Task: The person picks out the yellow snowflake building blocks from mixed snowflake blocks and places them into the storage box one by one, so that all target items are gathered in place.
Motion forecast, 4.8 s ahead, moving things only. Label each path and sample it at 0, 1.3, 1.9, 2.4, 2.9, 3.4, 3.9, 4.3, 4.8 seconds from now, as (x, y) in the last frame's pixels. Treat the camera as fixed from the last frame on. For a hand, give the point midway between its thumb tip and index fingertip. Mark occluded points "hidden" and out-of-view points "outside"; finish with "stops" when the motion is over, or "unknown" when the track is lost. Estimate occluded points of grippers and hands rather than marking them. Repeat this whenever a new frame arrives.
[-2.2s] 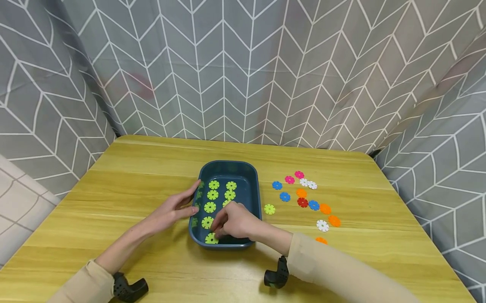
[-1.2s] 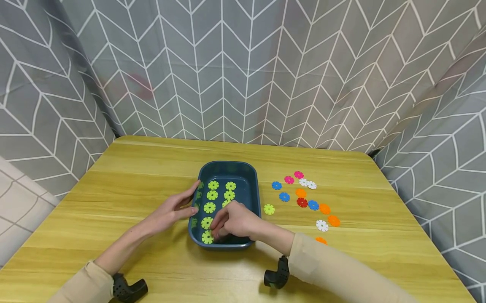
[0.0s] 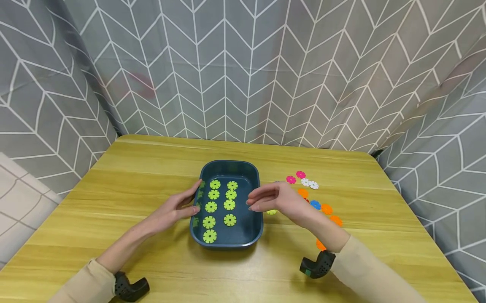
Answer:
yellow snowflake block: (271, 211) (271, 211) (271, 211) (270, 207) (271, 209) (272, 207) (273, 206) (273, 203) (275, 199)
right hand: (249, 204) (276, 204) (273, 209) (269, 209) (269, 210) (270, 209) (270, 208) (272, 204) (274, 199)

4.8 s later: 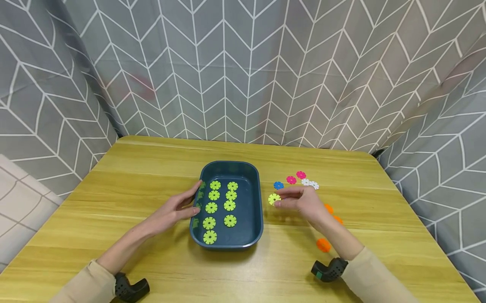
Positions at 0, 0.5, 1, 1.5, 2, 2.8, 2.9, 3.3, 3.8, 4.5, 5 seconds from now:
yellow snowflake block: (274, 199) (268, 196) (256, 198) (243, 200) (232, 203) (227, 218) (227, 221) (229, 231) (230, 235) (229, 239) (229, 239)
right hand: (274, 200) (269, 196) (256, 198) (242, 199) (233, 201) (227, 215) (226, 218) (227, 228) (228, 231) (230, 230) (230, 217)

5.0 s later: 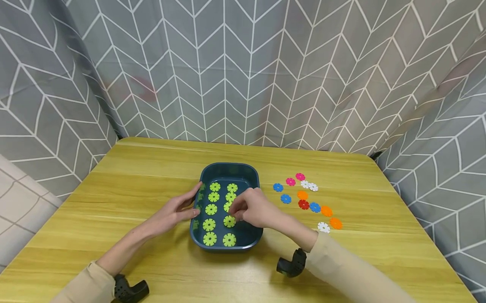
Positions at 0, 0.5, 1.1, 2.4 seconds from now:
right hand: (230, 218) (249, 202) (288, 203) unknown

